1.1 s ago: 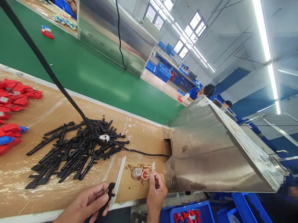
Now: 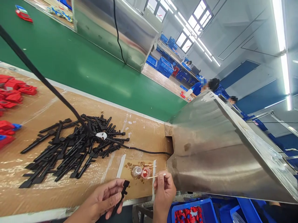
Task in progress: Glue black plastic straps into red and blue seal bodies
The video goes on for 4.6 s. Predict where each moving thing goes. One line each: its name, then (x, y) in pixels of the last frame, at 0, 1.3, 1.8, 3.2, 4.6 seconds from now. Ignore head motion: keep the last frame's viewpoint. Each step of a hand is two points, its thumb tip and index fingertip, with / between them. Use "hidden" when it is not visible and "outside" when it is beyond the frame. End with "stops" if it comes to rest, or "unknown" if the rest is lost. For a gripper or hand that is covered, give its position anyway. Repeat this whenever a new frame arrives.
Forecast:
black plastic strap: (121, 196) (116, 201) (114, 201) hidden (121, 201)
wooden cotton swab: (155, 177) (132, 192) (126, 195) (151, 174) (138, 188)
left hand: (123, 194)/(125, 192) (120, 198)/(122, 200) (118, 197)/(120, 198) unknown
right hand: (159, 174)/(154, 180) (138, 194)/(132, 198) (130, 199)/(126, 199) (155, 172)/(151, 179) (142, 187)/(139, 193)

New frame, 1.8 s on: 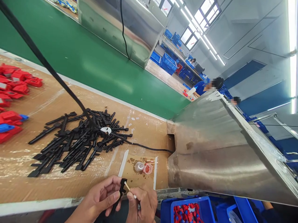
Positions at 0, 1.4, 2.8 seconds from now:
black plastic strap: (119, 194) hidden (125, 195)
wooden cotton swab: (130, 190) (154, 170) (141, 183)
right hand: (134, 193)/(129, 193) (157, 169)/(153, 175) (145, 182)/(142, 188)

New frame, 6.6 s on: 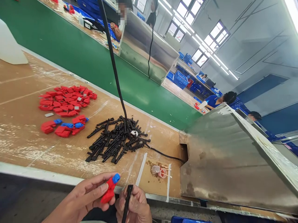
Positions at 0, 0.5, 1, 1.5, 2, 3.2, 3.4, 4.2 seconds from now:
black plastic strap: (127, 203) (136, 196) (134, 198) (126, 197) (126, 198) (119, 203) (118, 205) (116, 207)
red and blue seal body: (110, 188) (117, 190) (119, 188) (119, 189) (120, 187) (121, 188) (120, 189) (122, 192)
left hand: (110, 184)/(118, 176) (112, 186)/(121, 182) (117, 185)/(123, 181) (119, 187)/(126, 180) (120, 182)/(125, 182) (122, 187)/(122, 189) (120, 187)/(121, 189) (120, 192)/(123, 193)
right hand: (129, 203)/(122, 195) (140, 192)/(135, 188) (137, 193)/(132, 190) (129, 194)/(124, 188) (128, 195)/(125, 189) (123, 199)/(123, 197) (121, 201)/(121, 200) (118, 203)/(121, 204)

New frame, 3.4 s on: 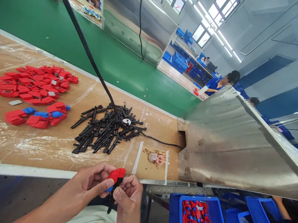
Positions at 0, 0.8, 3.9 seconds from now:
black plastic strap: (114, 194) (111, 196) (122, 180)
red and blue seal body: (115, 178) (118, 181) (116, 198)
left hand: (114, 177)/(117, 178) (114, 182)/(119, 181) (124, 179)/(123, 188)
right hand: (115, 192)/(118, 188) (113, 193)/(117, 192) (127, 187)/(103, 204)

